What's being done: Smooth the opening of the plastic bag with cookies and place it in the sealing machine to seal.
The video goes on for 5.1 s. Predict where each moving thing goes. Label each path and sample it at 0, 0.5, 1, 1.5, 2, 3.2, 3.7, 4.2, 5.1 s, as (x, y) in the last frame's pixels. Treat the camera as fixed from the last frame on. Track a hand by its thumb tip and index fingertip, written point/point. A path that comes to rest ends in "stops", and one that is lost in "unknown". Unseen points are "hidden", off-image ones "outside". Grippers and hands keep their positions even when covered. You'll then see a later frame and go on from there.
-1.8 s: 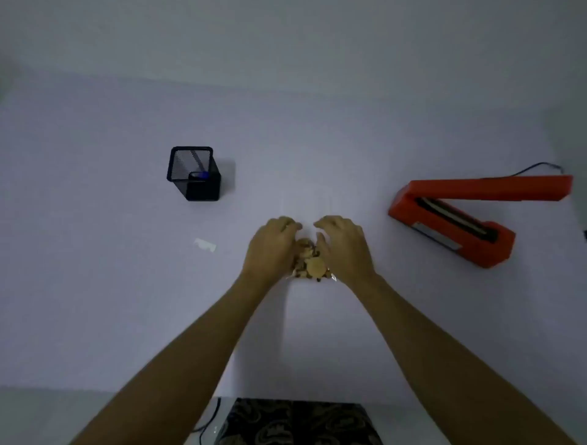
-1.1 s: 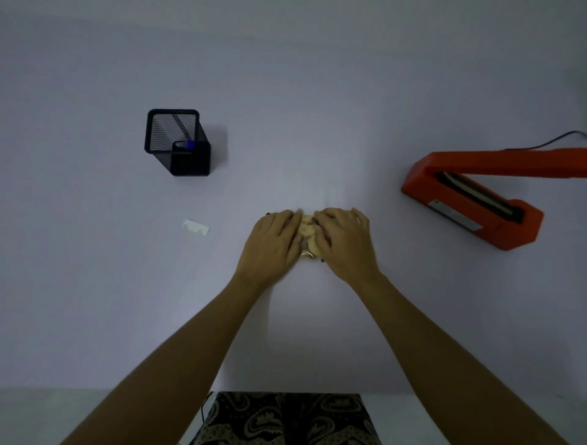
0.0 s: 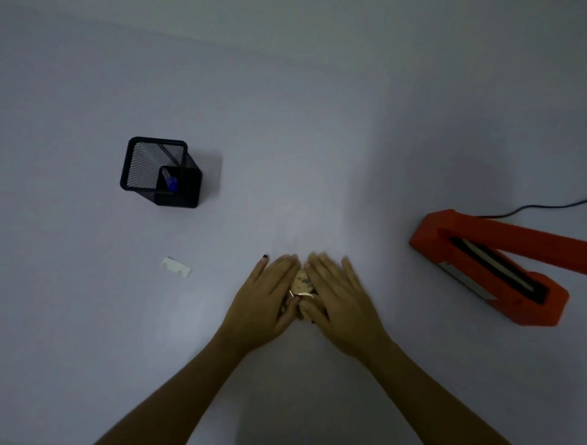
right hand: (305, 294)/(310, 263) (305, 284)/(301, 246) (303, 253)/(289, 216) (287, 265)/(271, 234) (302, 252)/(314, 204) (338, 253)/(337, 219) (302, 258)/(293, 223) (297, 220)/(295, 190) (322, 256)/(331, 254)

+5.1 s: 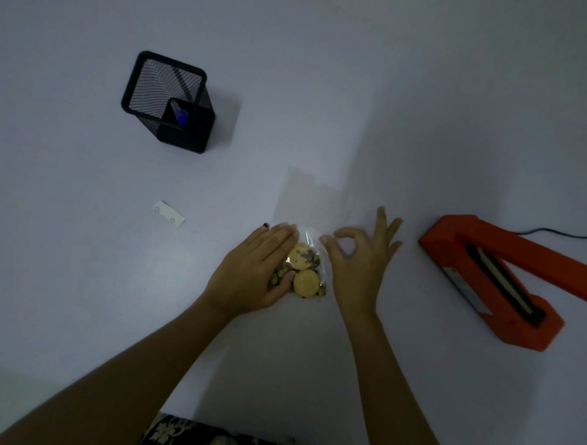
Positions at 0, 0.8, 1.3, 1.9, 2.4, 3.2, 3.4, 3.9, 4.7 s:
clear plastic bag of cookies: (305, 248) (307, 242) (390, 338) (478, 346) (468, 338) (463, 337) (465, 337) (465, 336) (451, 333)
red heat sealing machine: (493, 282) (493, 282) (493, 282) (493, 282) (493, 282) (545, 308) (526, 300) (486, 284) (478, 281)
left hand: (294, 268)/(294, 232) (295, 207)/(298, 211) (373, 296)/(377, 315) (469, 294)/(466, 319) (472, 289)/(446, 303) (466, 288)/(453, 302) (466, 288)/(454, 304) (470, 290)/(455, 304) (453, 312)/(443, 303)
right hand: (324, 235)/(333, 235) (338, 246)/(340, 243) (444, 354)/(434, 351) (506, 353)/(498, 355) (500, 339)/(491, 341) outside outside outside/(575, 342) (574, 336)/(561, 343)

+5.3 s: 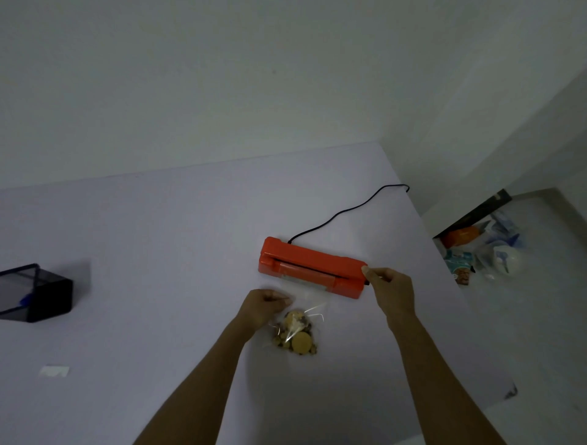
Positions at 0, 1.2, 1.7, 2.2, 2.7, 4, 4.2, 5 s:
clear plastic bag of cookies: (299, 316) (300, 314) (300, 308) (300, 308) (300, 308) (293, 278) (295, 280) (213, 315)
red heat sealing machine: (313, 269) (313, 268) (315, 269) (311, 264) (311, 259) (312, 257) (312, 257) (322, 255)
left hand: (289, 301)/(290, 300) (288, 290)/(283, 293) (286, 264)/(291, 238) (270, 243)/(267, 229) (276, 263)/(271, 231) (276, 264)/(275, 242) (278, 261)/(275, 239) (199, 320)/(204, 320)
right hand: (364, 266)/(364, 276) (366, 265)/(365, 275) (376, 278)/(366, 268) (352, 284)/(362, 264) (347, 291)/(344, 296) (322, 255)/(314, 256) (324, 256)/(315, 258) (252, 268)/(250, 268)

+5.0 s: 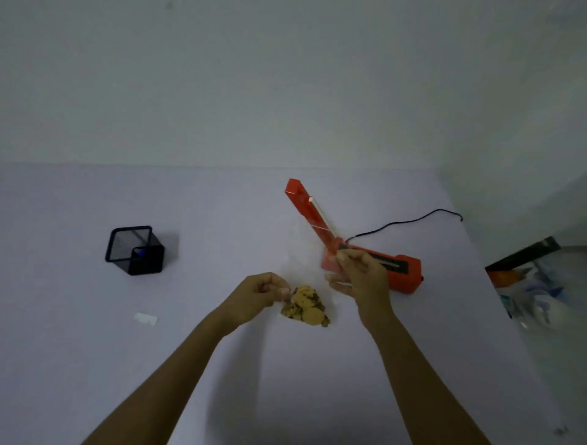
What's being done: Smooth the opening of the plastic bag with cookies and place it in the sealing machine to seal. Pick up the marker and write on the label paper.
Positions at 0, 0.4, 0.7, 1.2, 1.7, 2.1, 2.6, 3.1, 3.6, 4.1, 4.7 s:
clear plastic bag of cookies: (307, 287) (248, 300) (248, 301) (233, 310) stops
blue marker: (139, 252) (139, 252) (139, 252) (139, 252) (136, 252) (50, 179) outside outside outside (113, 196) (144, 231)
small blue marker cap: hidden hidden hidden hidden hidden (27, 198) hidden hidden hidden (5, 278) (74, 296)
left hand: (287, 292)/(289, 294) (230, 318)/(230, 320) (232, 314)/(225, 288) (156, 276)/(148, 252) (117, 285)/(106, 256) (25, 219)/outside outside outside outside (9, 269)/(9, 275) (74, 293)/(66, 292)
right hand: (339, 256)/(337, 256) (269, 273)/(268, 273) (261, 272)/(269, 264) (183, 257)/(195, 232) (131, 252)/(134, 245) (42, 158)/(45, 161) outside outside outside/(3, 12) (51, 187)/(46, 196) (105, 226)/(98, 229)

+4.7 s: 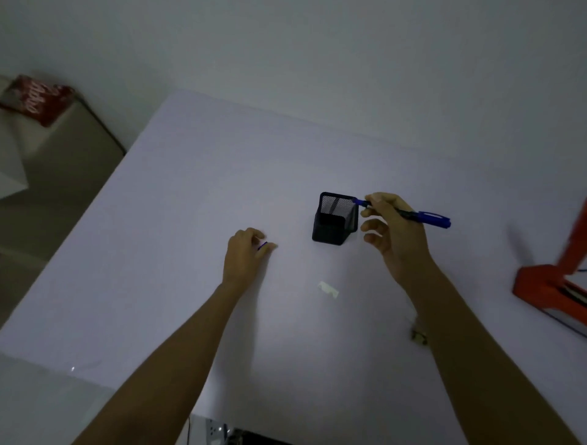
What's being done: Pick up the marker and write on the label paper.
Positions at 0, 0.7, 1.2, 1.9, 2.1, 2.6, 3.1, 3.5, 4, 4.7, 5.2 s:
blue marker: (402, 213) (334, 327) (332, 330) (329, 331) (330, 332) (338, 304) (342, 291) (337, 276) (330, 280) (338, 286) (342, 284)
small white label paper: (328, 290) (328, 290) (326, 289) hidden hidden hidden (340, 266) hidden hidden hidden hidden
left hand: (275, 244)/(265, 241) (299, 272)/(304, 266) (315, 281)/(315, 282) (324, 281)/(321, 284) (331, 280)/(325, 283) (328, 276)/(333, 268) (334, 259)/(336, 269) (322, 270)/(320, 281) (315, 290)/(317, 276) stops
right hand: (372, 198)/(366, 199) (327, 320)/(329, 312) (323, 320)/(327, 320) (323, 322)/(326, 315) (324, 320)/(327, 314) (332, 299)/(333, 291) (344, 276)/(340, 284) (343, 272)/(337, 271) (329, 274)/(323, 272) (324, 257)/(326, 275) (326, 262)/(329, 276)

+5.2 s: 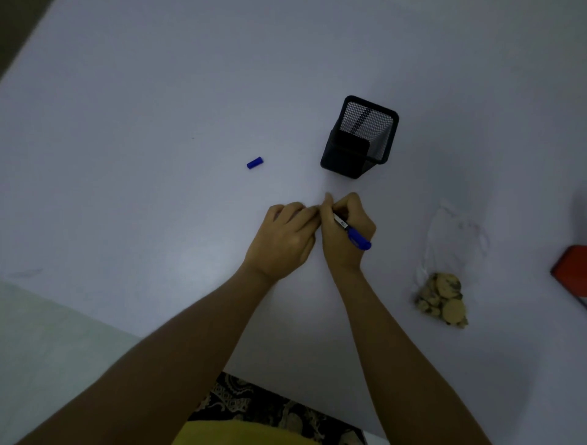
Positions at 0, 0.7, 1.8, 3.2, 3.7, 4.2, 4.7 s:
blue marker: (346, 228) (350, 228) (359, 224) (356, 226) (356, 223) (362, 224) (397, 218)
right hand: (331, 198)/(333, 217) (337, 199)/(336, 216) (345, 199)/(349, 216) (340, 198)/(343, 211) (340, 202)/(344, 213) (350, 202)/(354, 216) (366, 202)/(370, 215)

